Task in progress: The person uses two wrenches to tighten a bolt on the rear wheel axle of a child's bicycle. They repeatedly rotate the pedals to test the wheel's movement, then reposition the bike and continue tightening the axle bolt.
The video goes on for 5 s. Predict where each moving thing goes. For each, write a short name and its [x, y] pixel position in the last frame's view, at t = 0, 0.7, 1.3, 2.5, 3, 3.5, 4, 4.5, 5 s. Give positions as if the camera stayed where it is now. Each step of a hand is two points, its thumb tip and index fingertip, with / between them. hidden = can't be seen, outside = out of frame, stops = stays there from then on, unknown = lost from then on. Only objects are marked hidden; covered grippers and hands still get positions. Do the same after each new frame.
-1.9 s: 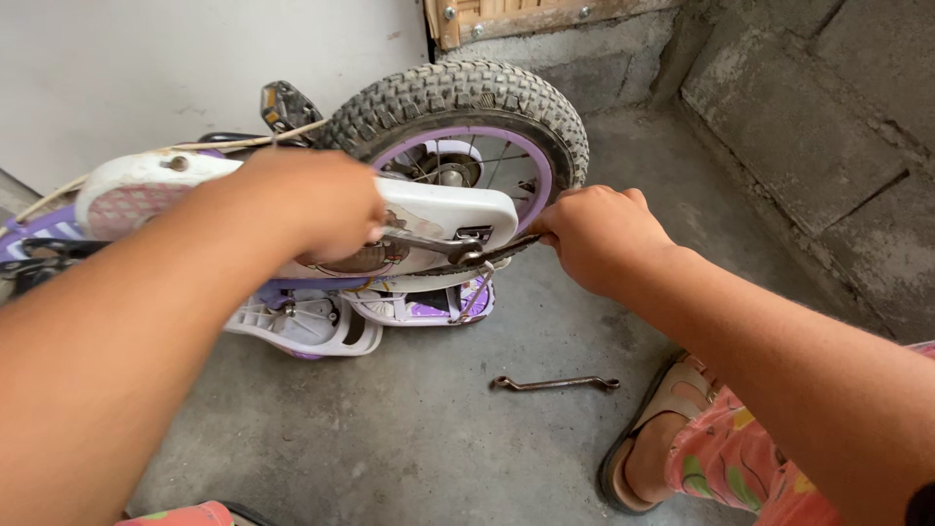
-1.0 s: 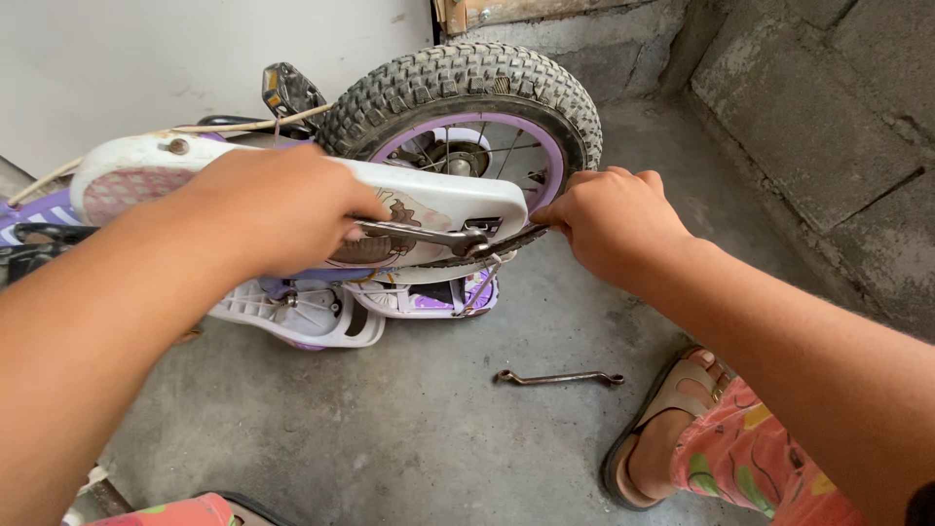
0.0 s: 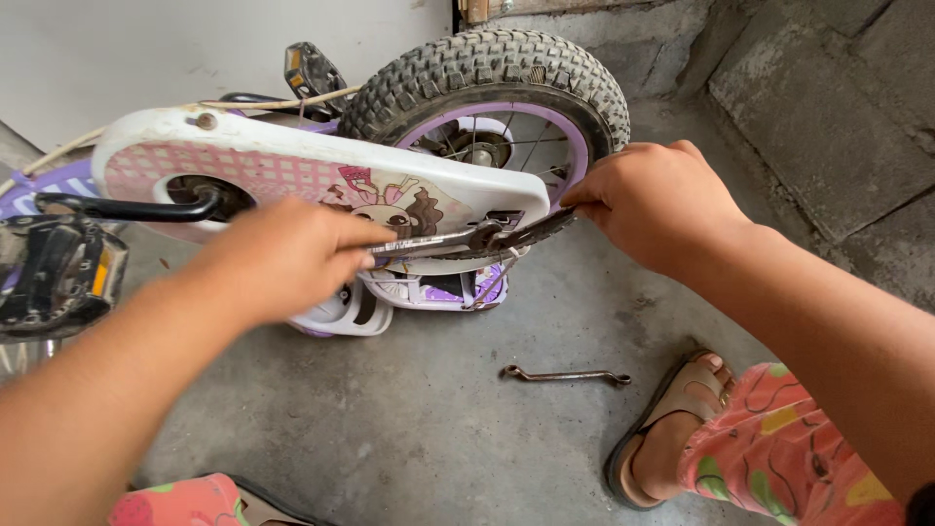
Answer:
slim silver open-end wrench: [412, 245] [419, 246] [435, 202] [439, 211] [418, 253] [416, 252] [430, 212] [431, 280] [446, 208]
large dark combination wrench: [562, 218] [559, 247] [552, 214] [556, 208] [561, 229] [554, 227] stops
left hand: [372, 262]/[391, 234] [363, 270]/[394, 244] [395, 186]/[414, 177] [407, 198]/[398, 173] [368, 271]/[343, 298] [355, 260]/[328, 258] [390, 207]/[377, 185] [397, 321]/[401, 326] [404, 184]/[414, 175]
right hand: [585, 211]/[569, 201] [581, 257]/[557, 236] [581, 209]/[555, 206] [590, 204]/[583, 212] [584, 230]/[561, 220] [581, 223]/[555, 215] [577, 214]/[547, 206] [585, 219]/[551, 209] [581, 215]/[555, 213]

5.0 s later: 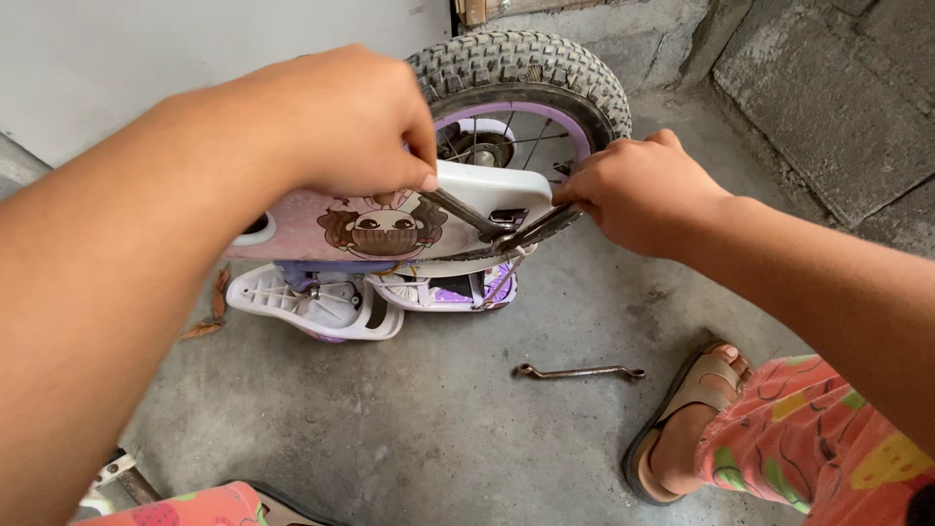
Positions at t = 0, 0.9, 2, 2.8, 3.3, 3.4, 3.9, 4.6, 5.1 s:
slim silver open-end wrench: [450, 205] [444, 273] [428, 272] [437, 207] [433, 281] [435, 281] [442, 195] [422, 244] [441, 196]
large dark combination wrench: [558, 213] [568, 219] [563, 245] [562, 215] [556, 256] [559, 259] [560, 212] [562, 244] [555, 207]
left hand: [406, 182]/[417, 173] [405, 311]/[403, 324] [384, 309]/[389, 305] [386, 199]/[409, 184] [394, 320]/[408, 298] [395, 317]/[406, 302] [402, 179]/[408, 155] [370, 266]/[391, 243] [395, 178]/[412, 161]
right hand: [587, 205]/[560, 205] [583, 224]/[558, 213] [583, 251]/[567, 242] [581, 212]/[574, 207] [566, 264]/[562, 264] [568, 268]/[563, 268] [582, 209]/[574, 209] [577, 253]/[569, 246] [574, 200]/[574, 201]

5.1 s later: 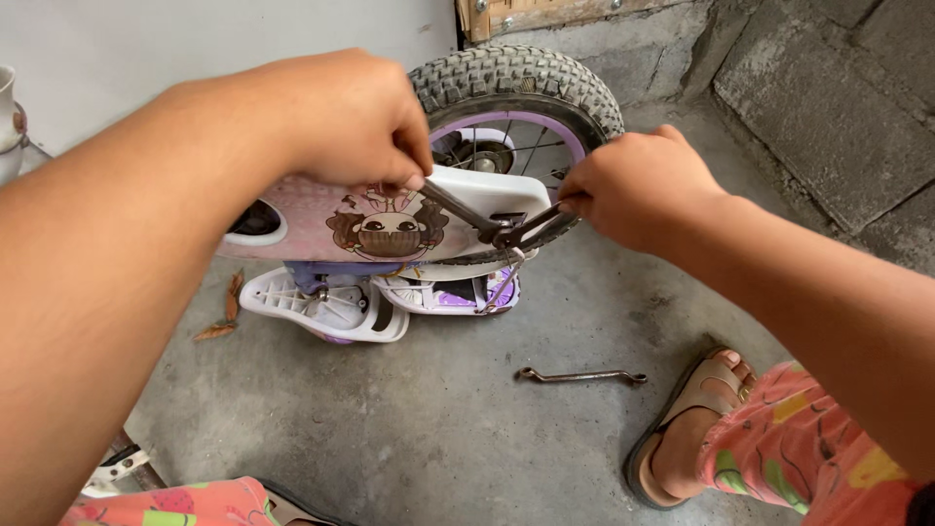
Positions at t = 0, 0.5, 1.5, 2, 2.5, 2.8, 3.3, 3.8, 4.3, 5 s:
slim silver open-end wrench: [446, 200] [435, 220] [449, 205] [433, 240] [433, 212] [457, 205] [427, 248] [426, 211] [437, 219] [425, 223]
large dark combination wrench: [555, 212] [565, 247] [548, 207] [573, 253] [561, 221] [554, 217] [567, 260] [558, 219] [561, 222] [555, 218]
left hand: [403, 183]/[419, 167] [394, 213]/[391, 202] [417, 191]/[416, 175] [373, 250]/[375, 249] [391, 197]/[378, 197] [432, 188]/[429, 176] [373, 252]/[375, 258] [382, 200]/[371, 201] [397, 207]/[389, 211] [384, 215]/[373, 220]
right hand: [574, 205]/[574, 207] [572, 254]/[567, 243] [565, 203]/[559, 194] [577, 261]/[571, 255] [576, 221]/[568, 218] [569, 212]/[561, 213] [575, 267]/[565, 266] [582, 214]/[578, 219] [577, 221]/[574, 229] [574, 215]/[565, 221]

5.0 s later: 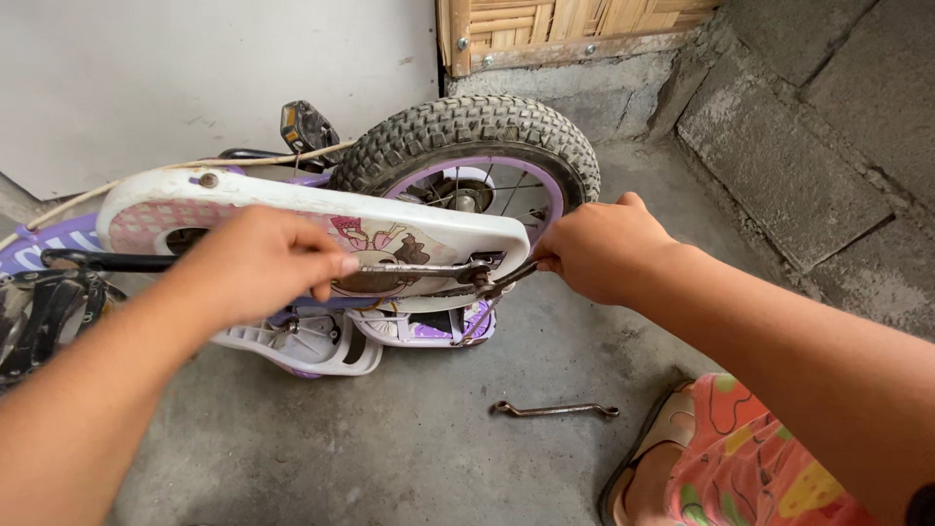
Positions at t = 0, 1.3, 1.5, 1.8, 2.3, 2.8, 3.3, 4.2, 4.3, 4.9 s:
slim silver open-end wrench: [403, 269] [397, 254] [393, 274] [408, 322] [373, 255] [428, 319] [407, 257] [410, 242] [407, 263] [440, 249]
left hand: [362, 261]/[350, 264] [371, 238]/[359, 249] [343, 272]/[331, 285] [359, 359]/[365, 373] [329, 236]/[333, 231] [401, 311]/[409, 303] [376, 243]/[364, 230] [365, 222]/[368, 209] [391, 251]/[385, 233] [402, 232]/[404, 216]
right hand: [551, 265]/[541, 269] [548, 262]/[539, 261] [543, 264]/[537, 264] [539, 263]/[536, 262] [544, 254]/[539, 252] [554, 251]/[549, 251] [550, 253]/[546, 250] [563, 253]/[552, 252] [563, 251]/[549, 252] [577, 258]/[540, 262]

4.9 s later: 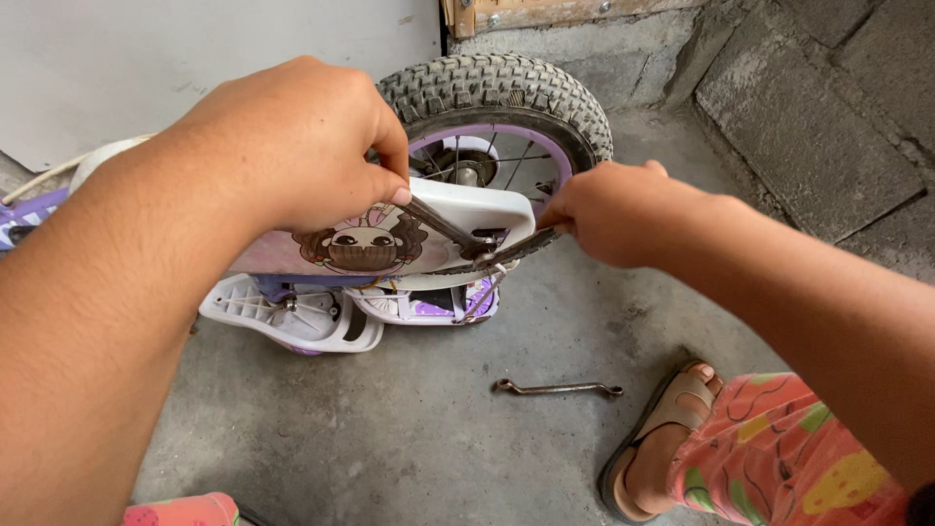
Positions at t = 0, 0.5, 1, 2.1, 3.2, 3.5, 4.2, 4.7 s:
slim silver open-end wrench: [431, 218] [389, 263] [426, 229] [434, 226] [411, 231] [421, 221] [432, 224] [389, 259]
left hand: [388, 199]/[391, 183] [326, 272]/[332, 268] [395, 220]/[372, 204] [410, 213]/[398, 198] [374, 218]/[358, 209] [386, 206]/[367, 209] [397, 199]/[396, 193] [336, 265]/[327, 272]
right hand: [578, 225]/[540, 231] [567, 246]/[535, 244] [563, 233]/[536, 228] [571, 217]/[541, 218] [578, 211]/[551, 212] [584, 229]/[544, 232] [574, 231]/[539, 236] [589, 224]/[546, 231]

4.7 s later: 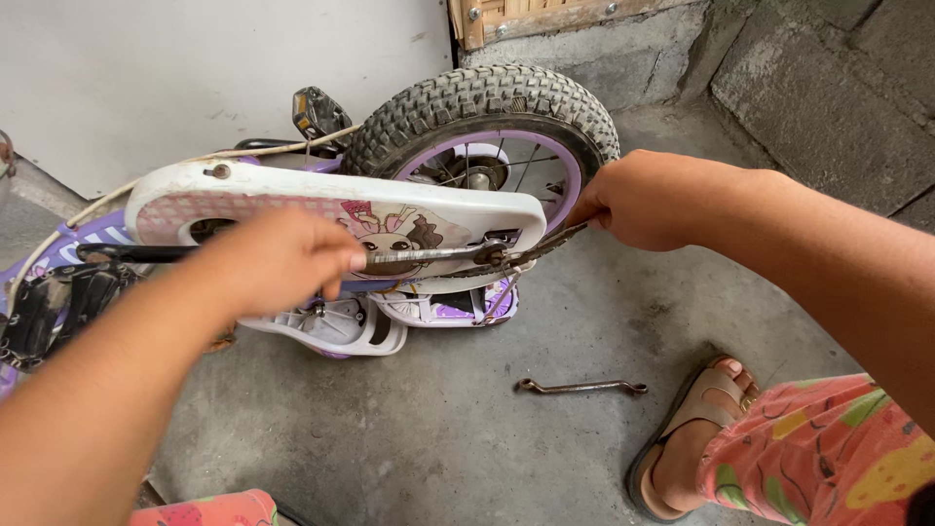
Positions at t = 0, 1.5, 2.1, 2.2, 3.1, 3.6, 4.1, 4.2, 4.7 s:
slim silver open-end wrench: [412, 256] [552, 172] [598, 147] [602, 148] [580, 152] [593, 146] [607, 88] [607, 79] [632, 70]
large dark combination wrench: [567, 232] [563, 256] [603, 233] [606, 237] [598, 239] [609, 234] [617, 177] [614, 165] [627, 158]
black bicycle pedal and crank: [66, 310] [51, 287] [163, 237] [223, 240] [117, 249] [324, 297] [175, 317] [175, 321] [205, 325]
left hand: [361, 262]/[354, 270] [95, 297]/[124, 306] [165, 228]/[161, 217] [245, 235]/[228, 228] [74, 250]/[91, 237] [332, 289]/[324, 285] [192, 320]/[161, 309] [194, 317]/[158, 301] [204, 308]/[194, 303]
right hand: [609, 217]/[566, 226] [550, 196]/[532, 220] [594, 178]/[575, 204] [595, 178]/[573, 206] [579, 198]/[568, 227] [588, 192]/[578, 221] [572, 134]/[587, 174] [571, 124]/[584, 158] [575, 132]/[601, 154]

